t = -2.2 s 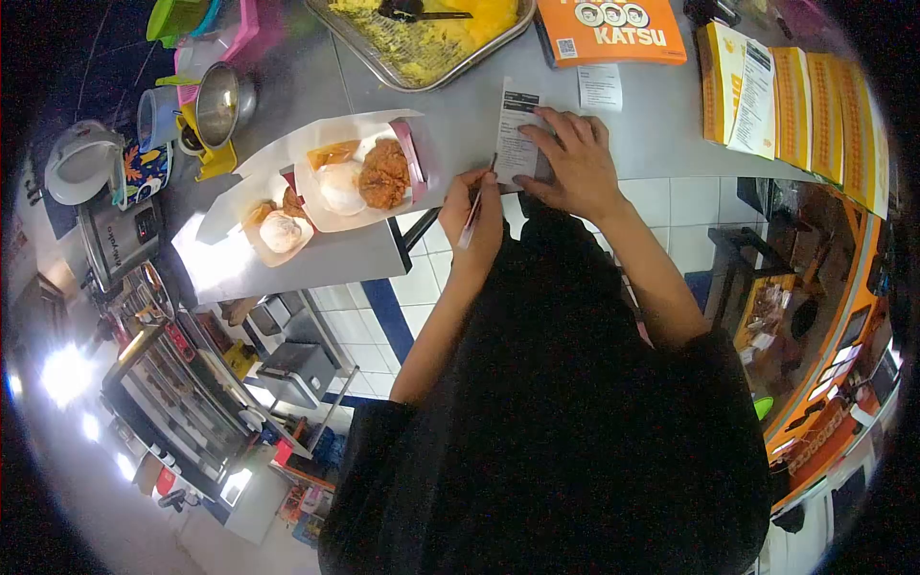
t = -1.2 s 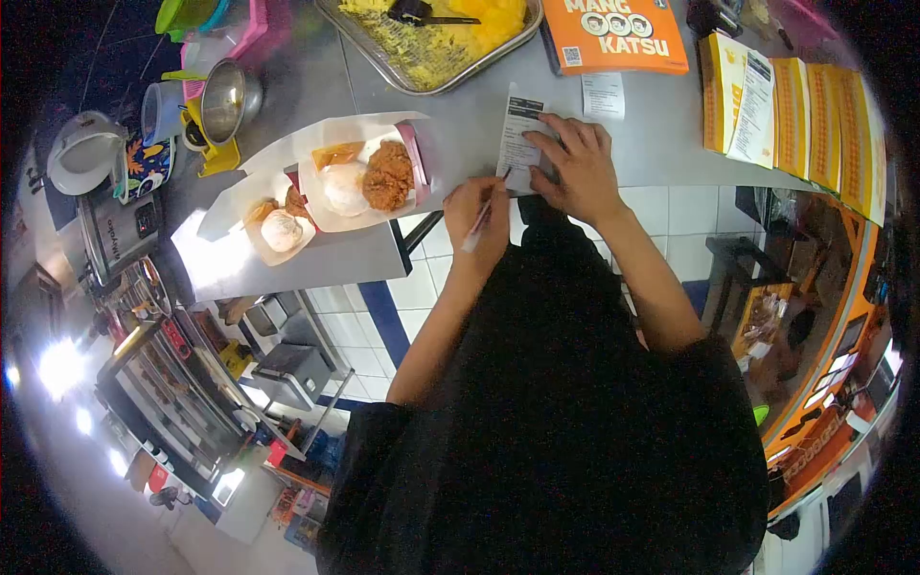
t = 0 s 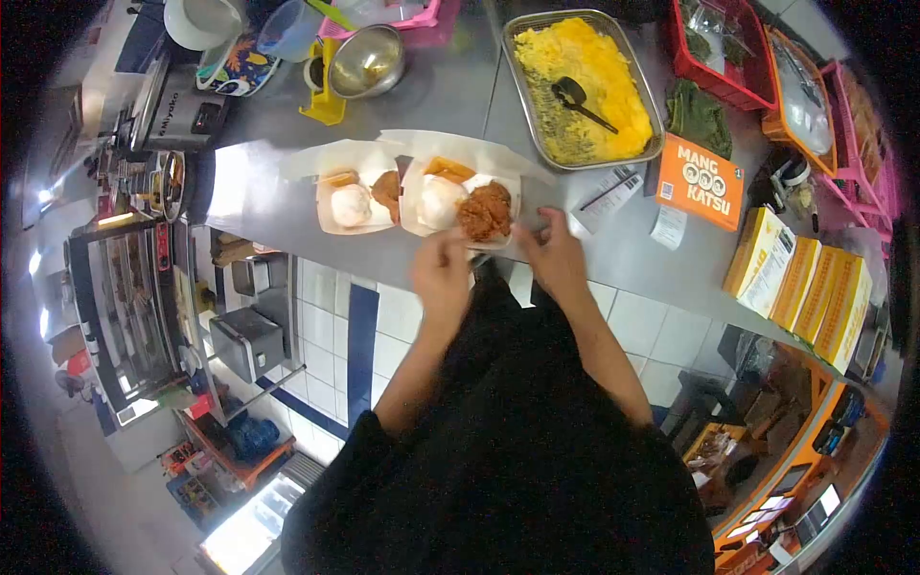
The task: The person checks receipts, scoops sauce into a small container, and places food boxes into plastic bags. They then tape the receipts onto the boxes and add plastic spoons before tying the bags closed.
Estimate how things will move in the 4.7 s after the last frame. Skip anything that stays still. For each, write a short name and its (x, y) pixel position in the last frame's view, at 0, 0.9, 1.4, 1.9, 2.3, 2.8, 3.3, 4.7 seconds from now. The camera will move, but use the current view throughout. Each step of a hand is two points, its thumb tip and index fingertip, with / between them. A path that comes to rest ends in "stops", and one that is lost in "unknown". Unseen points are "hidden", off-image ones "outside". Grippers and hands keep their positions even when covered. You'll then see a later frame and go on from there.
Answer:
white and red chicken box: (460, 197) (484, 217) (495, 227) (495, 228) (494, 226) (497, 229) (487, 209) (471, 200)
left hand: (466, 235)/(459, 228) (434, 202)/(435, 172) (435, 212)/(441, 190) (433, 212)/(448, 207) (447, 216)/(449, 227) (446, 198)/(447, 195) (453, 239)/(480, 186) (305, 213)/(308, 196)
right hand: (535, 227)/(550, 213) (507, 262)/(517, 224) (551, 255)/(553, 224) (547, 270)/(553, 234) (531, 231)/(560, 218) (544, 227)/(554, 227) (517, 252)/(500, 199) (388, 200)/(378, 173)

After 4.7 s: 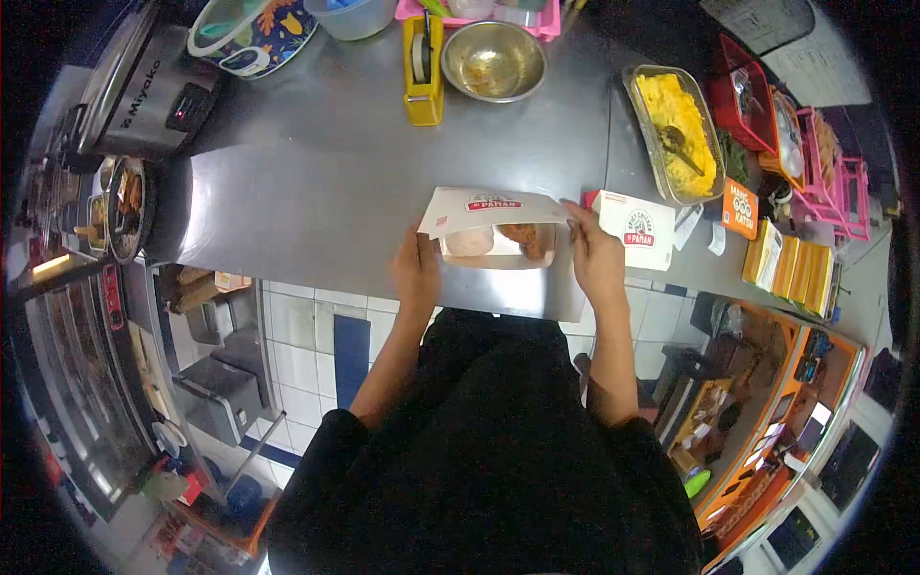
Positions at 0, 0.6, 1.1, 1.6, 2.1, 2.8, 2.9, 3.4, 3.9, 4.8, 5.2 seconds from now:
white and red chicken box: (632, 230) (632, 230) (632, 230) (632, 230) (632, 230) (632, 230) (632, 230) (632, 230) (628, 230) (624, 221) (617, 218)
white and red chicken box: (496, 230) (496, 229) (495, 234) (486, 234) (485, 211) (487, 209) (482, 208) (486, 205) (485, 192) stops
left hand: (425, 239)/(424, 217) (426, 223)/(435, 212) (456, 214)/(447, 217) (453, 255)/(479, 208) (414, 83)/(414, 91) (445, 178)/(444, 189) (470, 222)/(468, 236) (428, 213)/(421, 208) (414, 82)/(424, 86) (624, 245)/(620, 252) (606, 246)/(595, 257)
right hand: (580, 230)/(570, 199) (549, 231)/(550, 216) (541, 215)/(542, 224) (523, 268)/(498, 213) (493, 251)/(499, 207) (495, 249)/(505, 204) (495, 249)/(504, 204) (489, 236)/(506, 200) (631, 253)/(630, 206) (621, 257)/(634, 213) (619, 255)/(632, 214)

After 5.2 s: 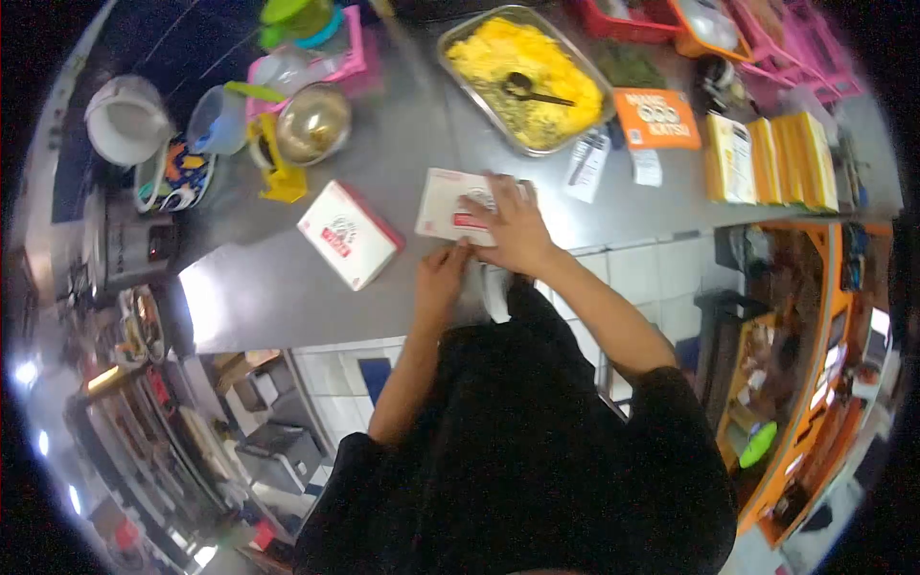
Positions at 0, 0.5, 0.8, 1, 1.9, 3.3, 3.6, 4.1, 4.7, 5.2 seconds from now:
long printed receipt: (586, 167) (586, 167) (591, 168) (597, 170) (334, 224) (331, 243) (334, 241) (329, 246) (321, 245) (371, 215)
white and red chicken box: (463, 207) (475, 210) (475, 210) (475, 210) (475, 210) (475, 210) (475, 210) (475, 210) (442, 205) (443, 228)
white and red chicken box: (349, 234) (349, 234) (349, 234) (349, 234) (349, 234) (349, 234) (349, 234) (349, 234) (322, 247) (382, 221)
left hand: (463, 240)/(466, 253) (444, 252)/(429, 261) (273, 221)/(274, 225) (262, 177)/(268, 181) (300, 226)/(306, 226) (281, 221)/(285, 220) (339, 260)/(340, 256) (338, 266)/(341, 265) (346, 266)/(300, 250) (410, 245)/(358, 205)
right hand: (476, 246)/(466, 198) (568, 179)/(576, 184) (585, 165)/(605, 170) (599, 169)/(615, 159) (357, 223)/(332, 196) (363, 253)/(348, 242) (361, 255)/(346, 242) (360, 254)/(347, 242) (441, 212)/(447, 178) (453, 235)/(466, 210)

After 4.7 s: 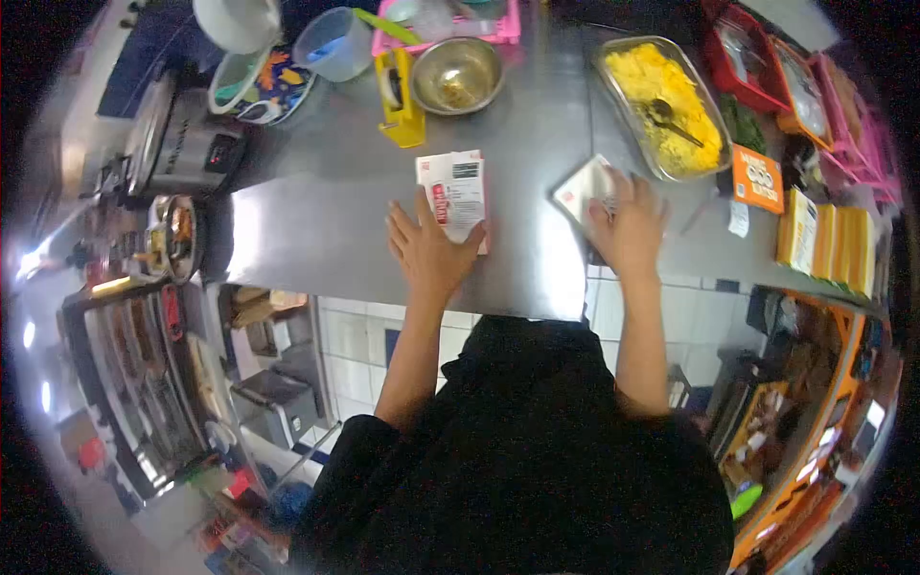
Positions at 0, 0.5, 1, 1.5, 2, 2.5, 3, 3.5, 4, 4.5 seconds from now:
long printed receipt: (464, 197) (566, 185) (713, 253) hidden hidden hidden hidden hidden hidden hidden
white and red chicken box: (597, 198) (590, 220) (716, 262) hidden hidden hidden hidden hidden hidden hidden
white and red chicken box: (451, 201) (562, 195) (712, 258) hidden hidden hidden hidden hidden hidden hidden
clear plastic bag: hidden hidden hidden hidden hidden hidden hidden (873, 364) (867, 360) (867, 385)
left hand: (471, 228)/(425, 196) (568, 226)/(528, 170) (729, 277)/(721, 258) (824, 362)/(821, 353) (858, 332)/(852, 326) (870, 355)/(866, 349) unknown
right hand: (592, 204)/(606, 175) (582, 229)/(593, 209) (858, 428)/(865, 422) unknown

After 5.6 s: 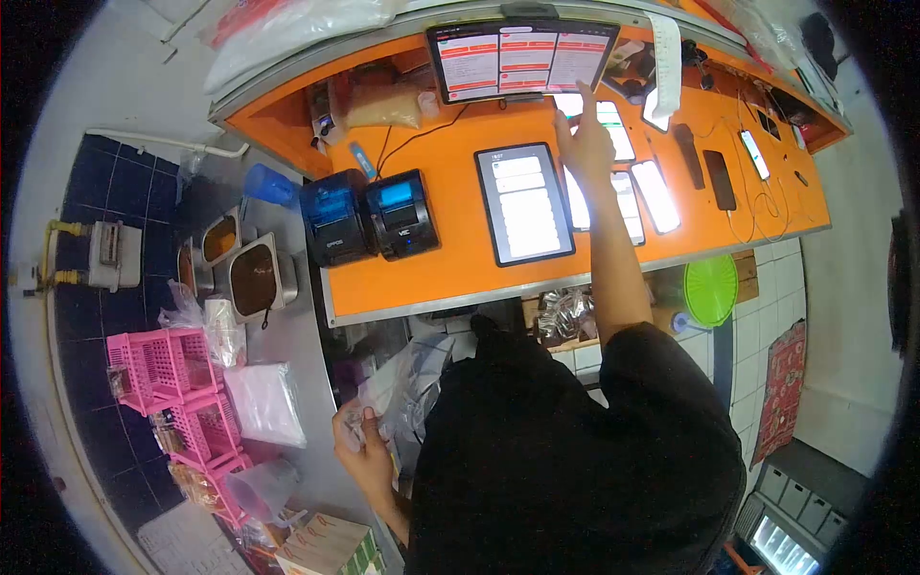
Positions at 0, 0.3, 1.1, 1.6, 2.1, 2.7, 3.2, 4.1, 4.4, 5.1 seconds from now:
clear plastic bag: (402, 391) (405, 388) (398, 389) (347, 397) (336, 441) (366, 442) (398, 433) outside (474, 547) outside
yellow and green food box: (328, 548) (328, 548) (328, 548) (328, 548) (328, 548) (328, 548) (328, 548) (328, 548) (328, 548) outside
left hand: (368, 406)/(358, 400) (372, 403)/(363, 397) (368, 402)/(368, 402) (282, 448)/(311, 423) (236, 481)/(250, 468) (308, 449)/(295, 470) (393, 448)/(406, 466) outside (521, 557)/(516, 554) outside
right hand: (557, 113)/(580, 83) (546, 126)/(570, 95) (510, 171)/(521, 162) (388, 349)/(366, 343) (382, 348)/(371, 351) (398, 383)/(380, 362) (361, 434)/(369, 426) (391, 574)/(390, 570) (460, 535)/(452, 528) outside

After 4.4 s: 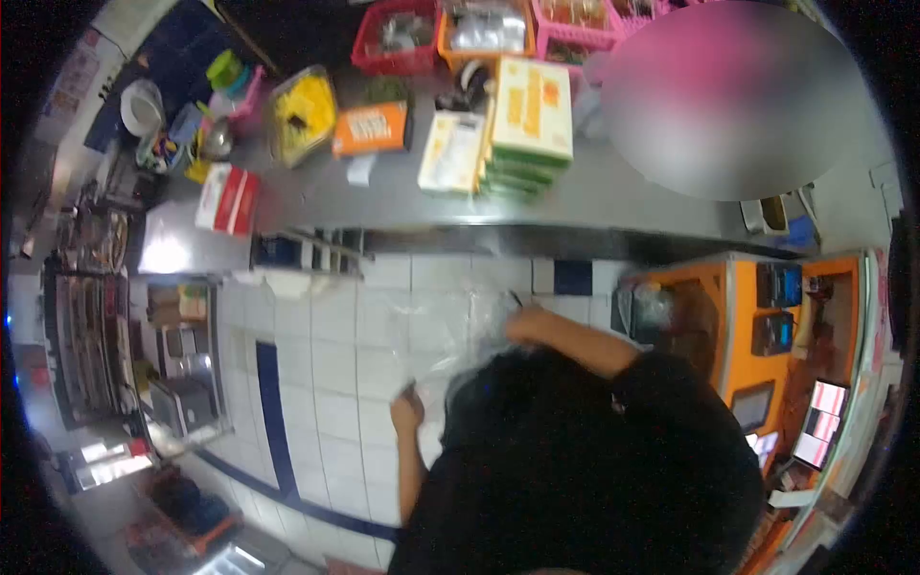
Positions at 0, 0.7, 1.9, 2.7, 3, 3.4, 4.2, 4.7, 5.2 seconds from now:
clear plastic bag: (453, 333) (437, 302) (656, 234) (644, 174) (635, 161) (617, 175) (615, 168) (617, 172) (615, 177)
yellow and green food box: (532, 111) (488, 247) (662, 215) (632, 165) (637, 176) stops
yellow and green food box: (525, 158) (525, 158) (525, 158) (525, 158) (525, 158) (520, 129) (600, 210) (583, 190) (596, 175)
left hand: (414, 386)/(411, 375) (396, 310)/(397, 311) (638, 216)/(636, 234) (636, 138)/(632, 151) (641, 235)/(638, 220) (590, 278)/(586, 272) (611, 228)/(607, 189) (610, 189)/(600, 160) (566, 282)/(572, 275)
right hand: (506, 330)/(512, 319) (468, 237)/(446, 175) (656, 208)/(676, 171) (633, 182)/(632, 149) (634, 172)/(629, 174) (485, 116)/(537, 80) (607, 185)/(592, 172) (572, 196)/(586, 179) (478, 136)/(525, 97)

